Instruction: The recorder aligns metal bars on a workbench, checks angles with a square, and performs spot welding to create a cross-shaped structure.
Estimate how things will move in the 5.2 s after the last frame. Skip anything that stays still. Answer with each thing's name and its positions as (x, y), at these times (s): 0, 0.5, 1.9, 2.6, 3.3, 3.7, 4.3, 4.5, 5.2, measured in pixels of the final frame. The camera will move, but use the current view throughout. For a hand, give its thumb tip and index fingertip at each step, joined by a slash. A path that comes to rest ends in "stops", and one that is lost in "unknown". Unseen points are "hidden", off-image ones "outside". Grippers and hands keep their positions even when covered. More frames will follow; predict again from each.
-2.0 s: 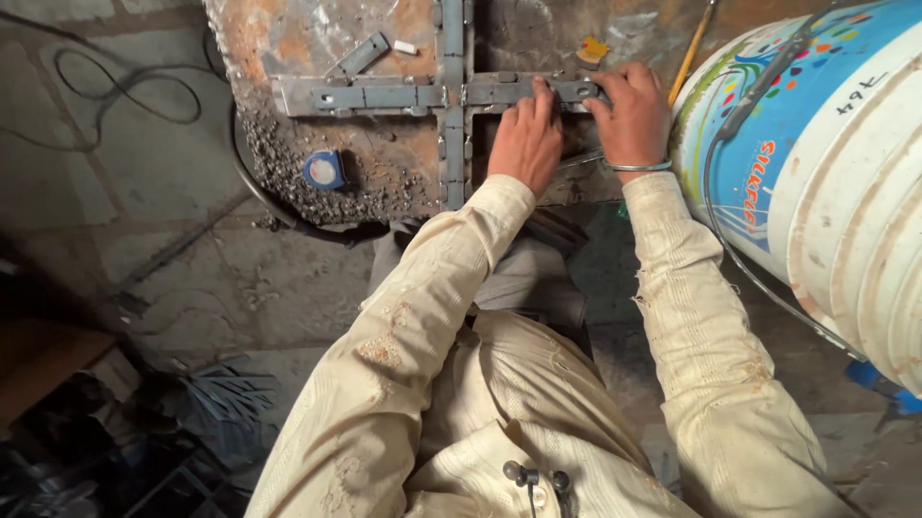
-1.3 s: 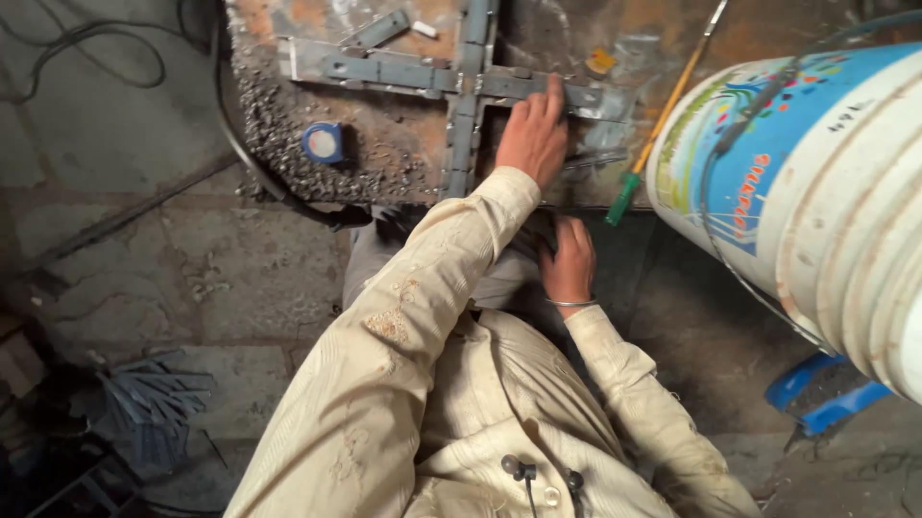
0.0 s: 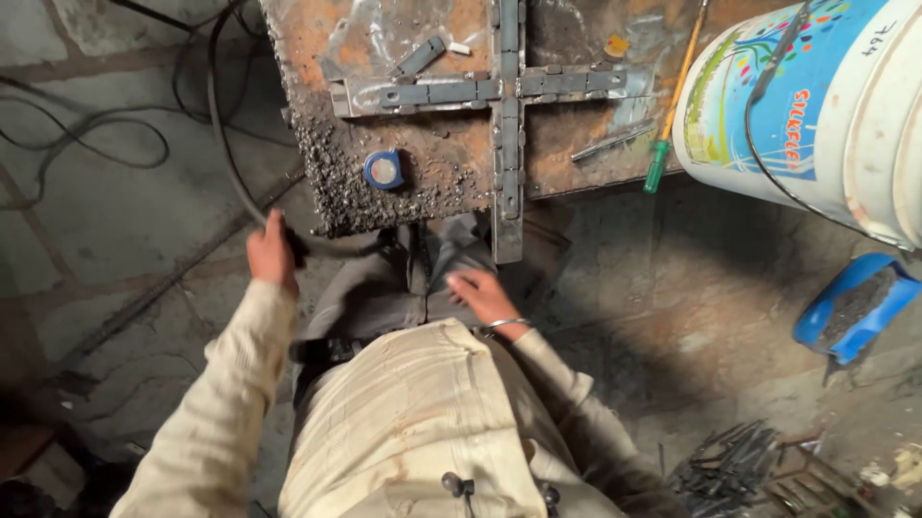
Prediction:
welding torch: (415, 262) (441, 303) (681, 204) (592, 135) (567, 124) stops
left hand: (274, 210)/(286, 237) (350, 310)/(360, 326) (579, 139)/(580, 95) (592, 119)/(583, 70) (584, 112)/(585, 66) (583, 109)/(585, 64) (579, 108)/(586, 67) (578, 106)/(585, 68) (583, 100)/(583, 59)
right hand: (453, 281)/(449, 279) (470, 293)/(435, 309) (643, 262)/(615, 241) (608, 159)/(588, 178) (581, 137)/(567, 163) stops

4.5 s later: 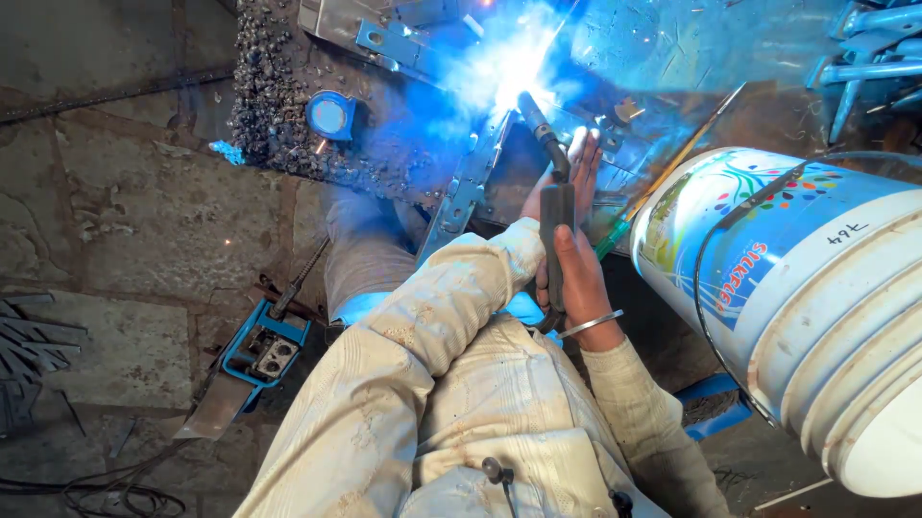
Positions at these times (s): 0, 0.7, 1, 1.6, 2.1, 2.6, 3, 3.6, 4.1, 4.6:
welding torch: (558, 194) (556, 199) (555, 196) (595, 196) (577, 194) (570, 195) (564, 192) (558, 191) (554, 188) (551, 186)
left hand: (570, 178)/(593, 148) (577, 176)/(596, 139) (581, 177)/(594, 139) (567, 192)/(579, 154) (487, 153)/(446, 151) (489, 159)/(446, 154) (489, 164)/(448, 158) (487, 161)/(448, 156) (482, 158)/(444, 150) (482, 157)/(443, 149)
right hand: (566, 228)/(542, 232) (567, 232)/(540, 238) (566, 229)/(541, 240) (598, 231)/(568, 237) (582, 228)/(558, 240) (575, 229)/(551, 244) (570, 225)/(546, 239) (565, 226)/(548, 244) (560, 223)/(542, 233) (558, 222)/(541, 240)

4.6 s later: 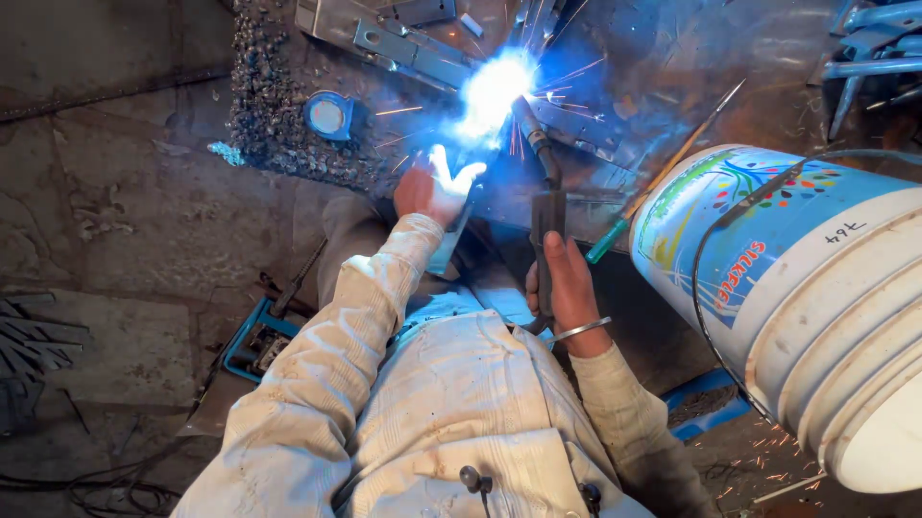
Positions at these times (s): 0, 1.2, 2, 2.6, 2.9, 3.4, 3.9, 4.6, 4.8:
cross of flat metal bars: (504, 92) (504, 92) (504, 92) (504, 92) (509, 79) (514, 73) outside hidden hidden
welding torch: (549, 199) (548, 200) (610, 214) (613, 211) (610, 213) (607, 220) (618, 237) (600, 259) (602, 265)
left hand: (482, 168)/(443, 161) (484, 162)/(443, 157) (466, 183)/(433, 163) (453, 159)/(425, 150) (471, 142)/(440, 126) (475, 138)/(440, 119) (522, 95)/(533, 92) unknown
right hand: (555, 235)/(540, 253) (552, 237)/(529, 244) (601, 249)/(567, 260) (600, 247)/(565, 248) (595, 251)/(560, 251) (592, 256)/(559, 255) (601, 268)/(560, 272) (602, 279)/(557, 277) (604, 285)/(555, 281)

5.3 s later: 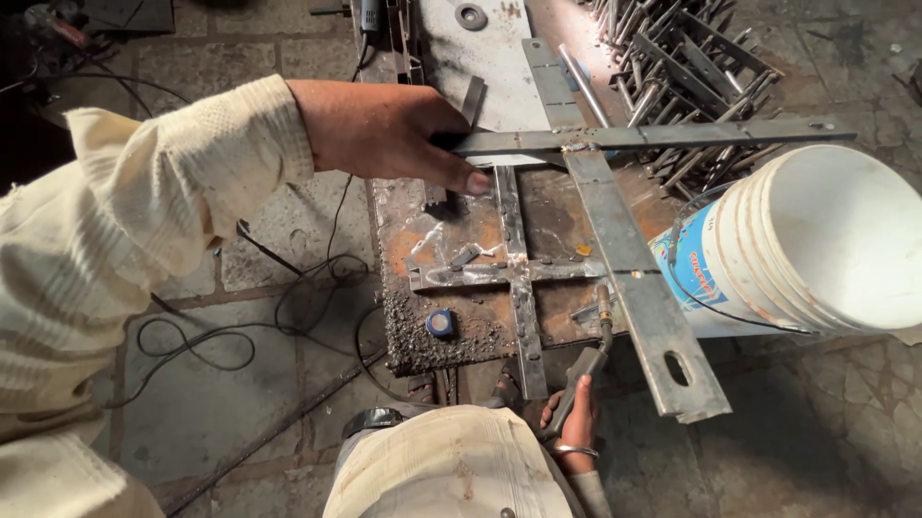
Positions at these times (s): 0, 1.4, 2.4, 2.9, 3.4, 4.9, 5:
cross of flat metal bars: (576, 141) (533, 238) (481, 226) (465, 225) (483, 218) (441, 188) (446, 185)
welding torch: (592, 357) (578, 364) (550, 357) (544, 378) (559, 371) (537, 435) (529, 423)
left hand: (492, 193)/(448, 182) (504, 302)/(476, 344) (468, 317)/(444, 383) (438, 325)/(431, 383) (465, 295)/(457, 325) (412, 137)/(422, 167) (432, 146)/(429, 162)
right hand: (591, 379)/(561, 398) (580, 383)/(543, 403) (550, 367)/(519, 374) (559, 377)/(544, 370) (559, 388)/(526, 409) (522, 452)/(509, 456) (515, 442)/(500, 447)

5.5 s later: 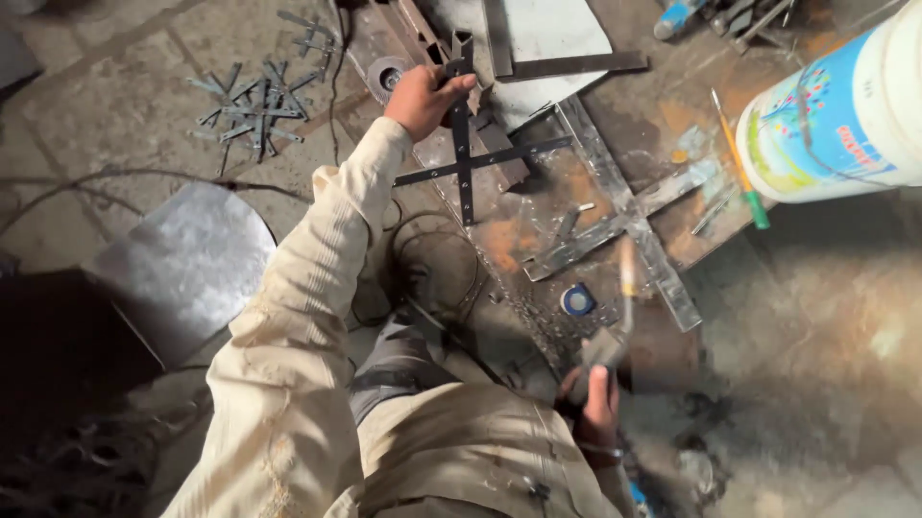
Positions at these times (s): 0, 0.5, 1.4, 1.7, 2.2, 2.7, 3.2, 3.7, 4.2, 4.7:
cross of flat metal bars: (464, 163) (457, 124) (425, 141) (428, 143) (430, 143) (438, 146) (440, 146) (444, 151) stops
welding torch: (609, 342) (538, 304) (454, 237) (454, 234) (451, 232) (452, 232) (451, 234) (450, 239) stops
left hand: (473, 79)/(452, 89) (469, 42)/(455, 32) (415, 53)/(410, 44) (419, 58)/(411, 52) (421, 56)/(415, 54) (430, 63)/(424, 57) (437, 63)/(439, 58) (447, 66)/(446, 59) stops
right hand: (602, 363)/(571, 375) (516, 325)/(508, 329) (451, 255)/(443, 266) (450, 253)/(442, 265) (445, 248)/(438, 260) (446, 251)/(438, 261) (442, 255)/(435, 260) (440, 258)/(431, 266) (440, 263)/(428, 272) (436, 260)/(426, 272)

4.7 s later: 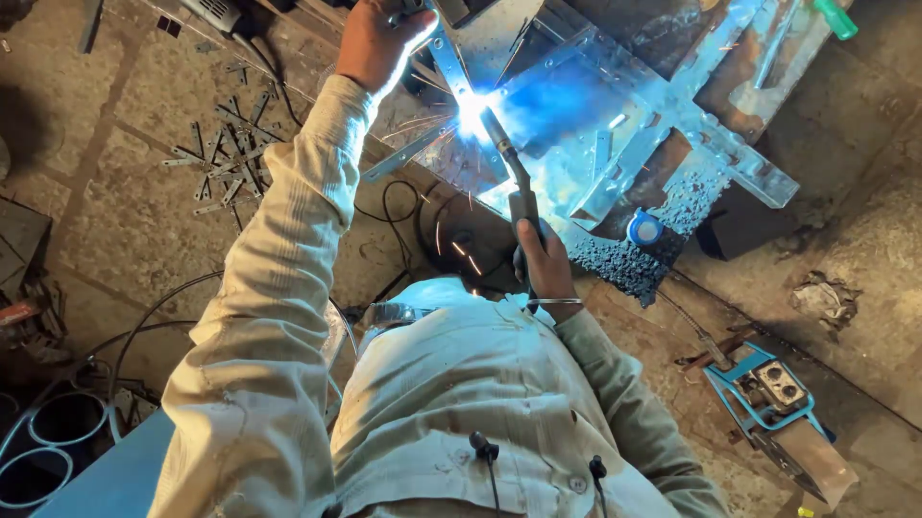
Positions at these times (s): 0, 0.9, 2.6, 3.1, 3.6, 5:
cross of flat metal bars: (471, 111) (471, 121) (465, 99) (465, 100) (473, 97) (492, 86)
left hand: (429, 18)/(426, 12) (425, 36)/(420, 24) (413, 4)/(401, 11) (418, 0)/(412, 4) outside outside

